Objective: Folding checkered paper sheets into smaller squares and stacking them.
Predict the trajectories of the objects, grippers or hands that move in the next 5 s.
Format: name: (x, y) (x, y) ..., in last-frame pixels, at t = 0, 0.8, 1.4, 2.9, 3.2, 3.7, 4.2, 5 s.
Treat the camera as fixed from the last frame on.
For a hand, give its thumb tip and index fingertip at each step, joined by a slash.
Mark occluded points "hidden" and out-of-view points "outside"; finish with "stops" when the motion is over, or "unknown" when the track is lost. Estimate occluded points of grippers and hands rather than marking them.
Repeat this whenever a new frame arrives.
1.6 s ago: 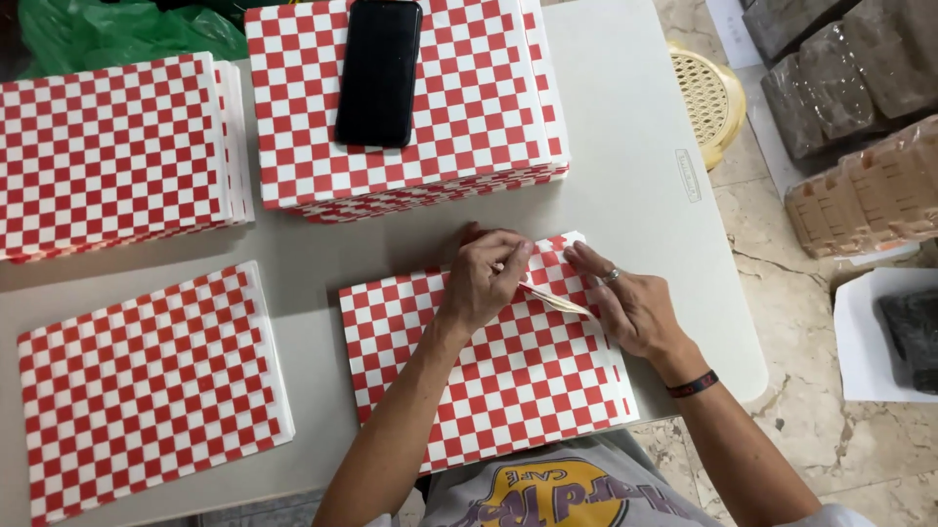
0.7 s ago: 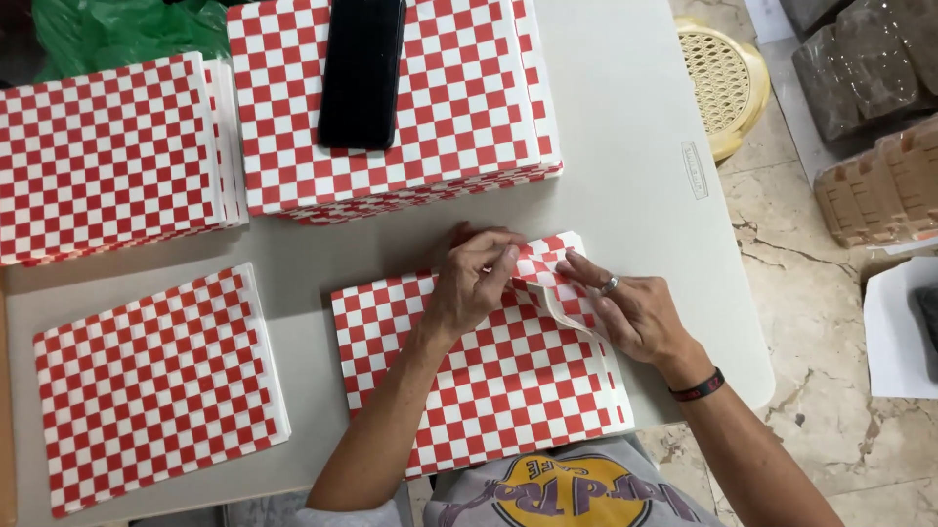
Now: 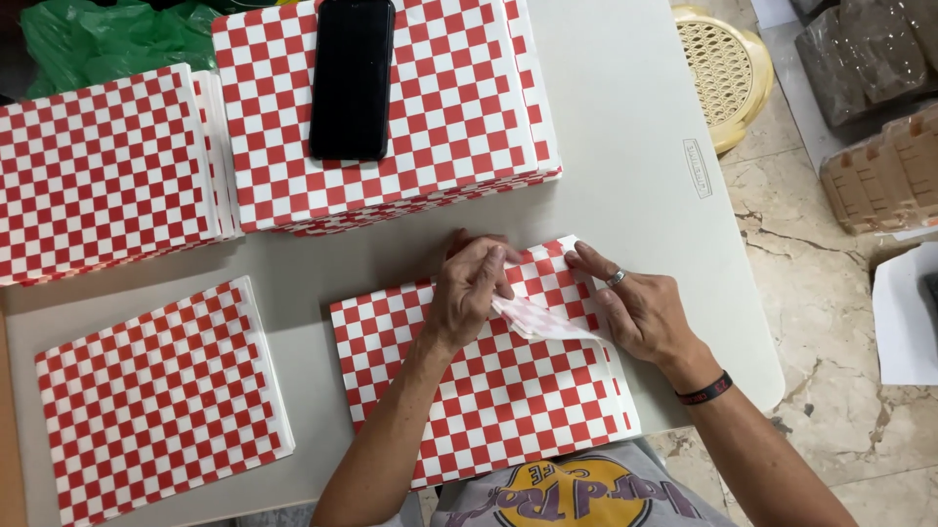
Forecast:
left hand: (500, 253)/(507, 299) (522, 261)/(512, 300) (517, 262)/(508, 296) (520, 262)/(506, 293) (522, 261)/(510, 303) (514, 255)/(506, 276) (524, 262)/(510, 287) (519, 258)/(507, 292)

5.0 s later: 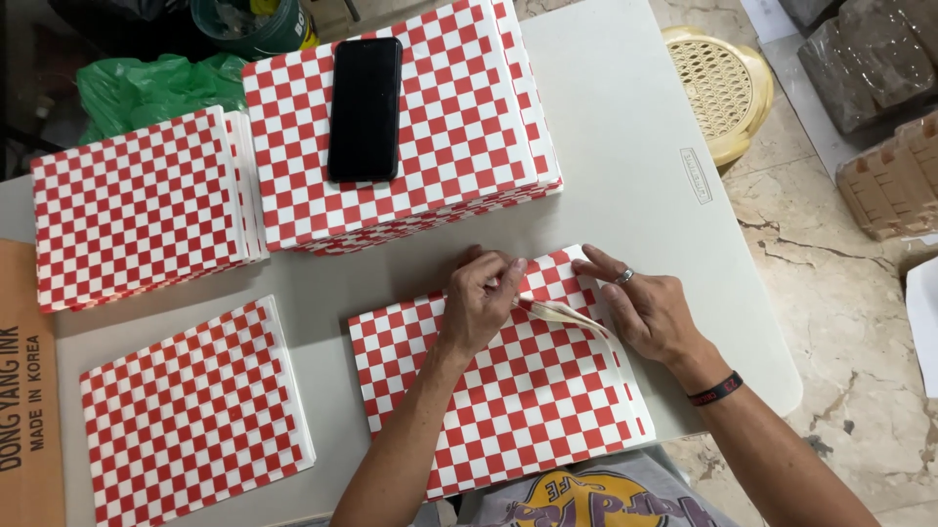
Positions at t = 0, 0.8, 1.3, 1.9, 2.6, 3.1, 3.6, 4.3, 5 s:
left hand: (522, 265)/(514, 298) (534, 262)/(523, 297) (525, 263)/(517, 291) (532, 268)/(517, 299) (530, 268)/(514, 299) (545, 284)/(533, 277) (540, 287)/(536, 289) (527, 274)/(517, 307) (540, 285)/(528, 268)
right hand: (615, 288)/(586, 249) (612, 289)/(580, 249) (630, 286)/(601, 241) (624, 289)/(593, 246) (621, 292)/(589, 248) (633, 286)/(605, 240) (632, 286)/(603, 240) (616, 285)/(584, 247) (629, 291)/(601, 243)

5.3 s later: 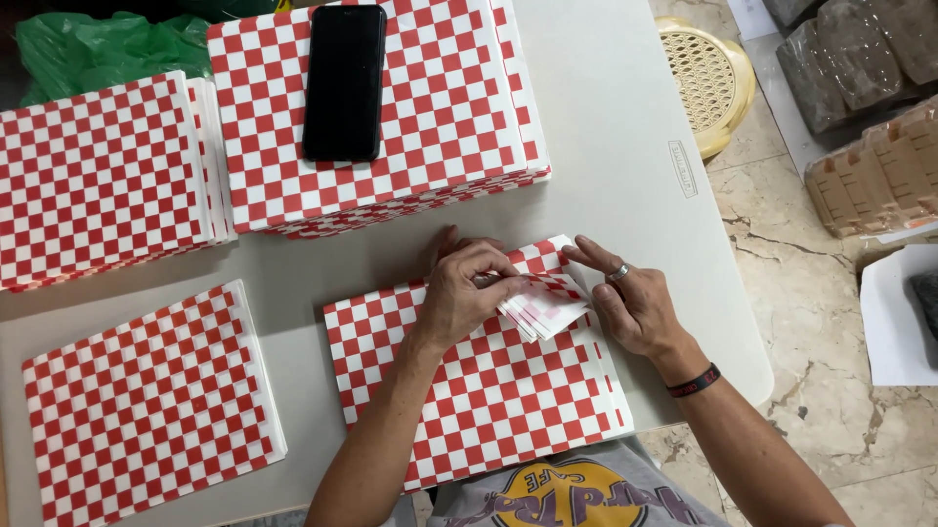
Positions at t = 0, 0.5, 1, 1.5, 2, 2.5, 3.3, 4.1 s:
left hand: (529, 283)/(520, 279) (522, 284)/(521, 279) (521, 284)/(525, 277) (524, 297)/(529, 279) (529, 297)/(508, 303) (529, 296)/(510, 302) (529, 295)/(511, 307) (512, 274)/(492, 304)
right hand: (603, 287)/(581, 238) (602, 286)/(576, 243) (586, 287)/(575, 257) (573, 278)/(562, 268) (571, 274)/(568, 278) (563, 287)/(572, 295) (560, 288)/(569, 296) (585, 287)/(553, 256)

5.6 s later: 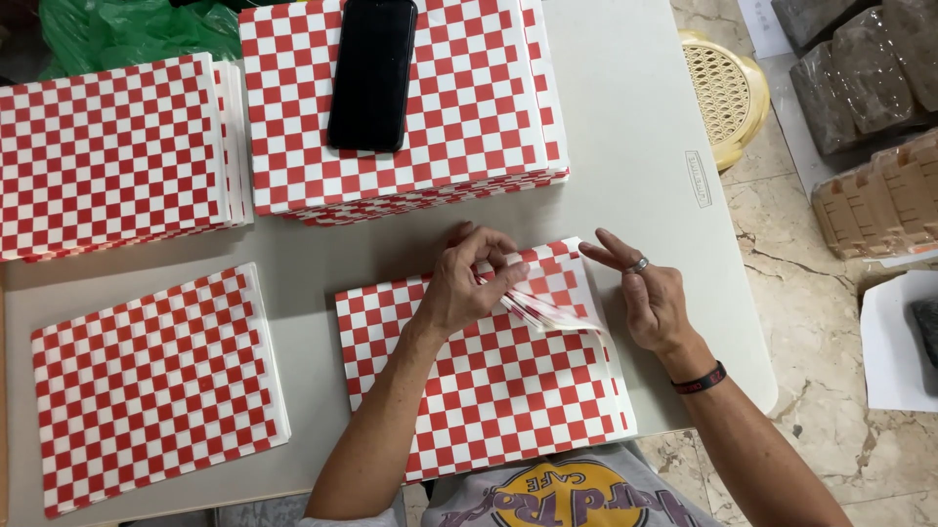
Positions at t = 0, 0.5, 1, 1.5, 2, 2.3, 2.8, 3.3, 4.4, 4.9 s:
left hand: (523, 270)/(513, 260) (528, 279)/(501, 290) (530, 274)/(509, 288) (529, 270)/(509, 290) (530, 269)/(515, 265) (532, 272)/(506, 287) (531, 267)/(508, 291) (526, 255)/(513, 275) (530, 270)/(505, 284) (531, 271)/(502, 287)
right hand: (636, 276)/(603, 232) (616, 294)/(582, 248) (600, 292)/(571, 251) (601, 286)/(574, 242) (624, 282)/(597, 237) (604, 287)/(578, 245) (606, 282)/(578, 240) (620, 282)/(592, 239) (614, 289)/(588, 242) (604, 289)/(578, 245)

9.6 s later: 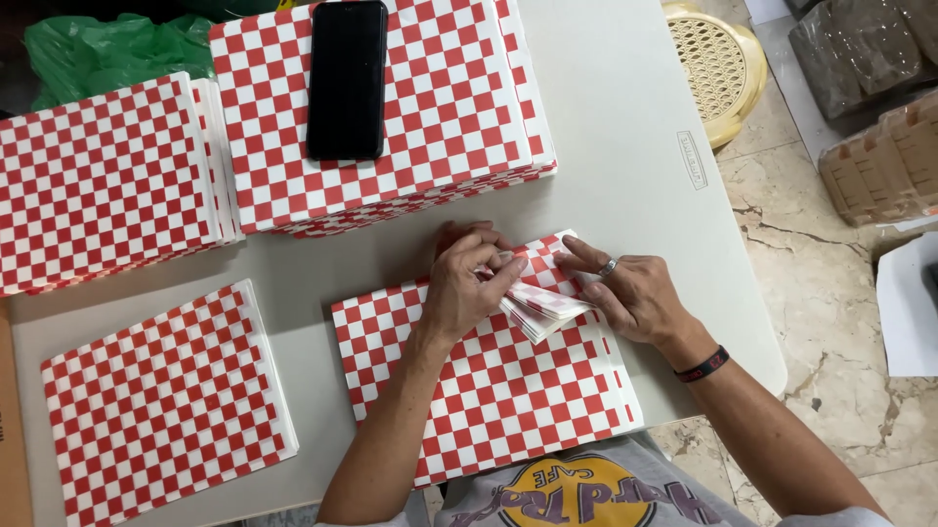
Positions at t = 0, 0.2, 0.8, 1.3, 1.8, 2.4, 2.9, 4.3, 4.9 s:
left hand: (525, 265)/(499, 281) (525, 265)/(504, 282) (523, 264)/(499, 286) (523, 257)/(502, 290) (513, 257)/(501, 286) (516, 250)/(497, 285) (522, 263)/(497, 285) (513, 257)/(499, 294) (523, 278)/(514, 262)
right hand: (595, 287)/(566, 240) (595, 291)/(568, 243) (597, 286)/(568, 239) (596, 279)/(568, 236) (607, 271)/(577, 228) (612, 271)/(581, 230) (617, 279)/(587, 230) (611, 268)/(584, 228) (621, 278)/(592, 229)

